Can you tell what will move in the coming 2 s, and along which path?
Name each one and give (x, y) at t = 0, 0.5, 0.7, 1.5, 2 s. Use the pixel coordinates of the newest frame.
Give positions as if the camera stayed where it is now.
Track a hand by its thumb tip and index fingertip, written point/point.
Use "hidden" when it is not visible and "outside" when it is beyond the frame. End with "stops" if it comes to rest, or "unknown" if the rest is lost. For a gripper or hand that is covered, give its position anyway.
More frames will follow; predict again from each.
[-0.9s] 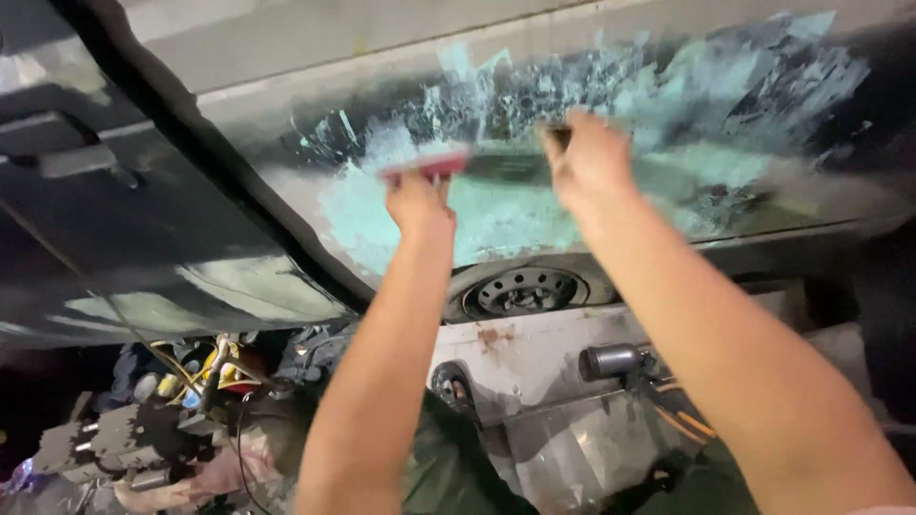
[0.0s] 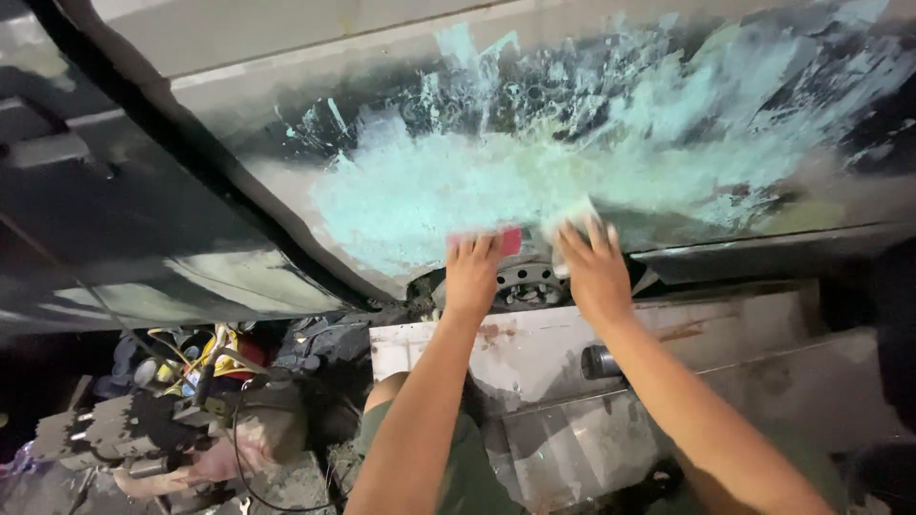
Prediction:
red plastic spreader: (487, 242) (515, 329) (532, 352) (530, 394) (536, 381)
putty-smeared metal scraper: (572, 232) (609, 367) (604, 362) (575, 400) (609, 394)
left hand: (483, 253)/(494, 236) (504, 338)/(510, 320) (524, 367)/(534, 357) (514, 387)/(527, 371) (514, 404)/(533, 369)
right hand: (573, 259)/(558, 235) (618, 374)/(619, 361) (615, 368)/(623, 351) (591, 431)/(573, 411) (629, 403)/(639, 378)

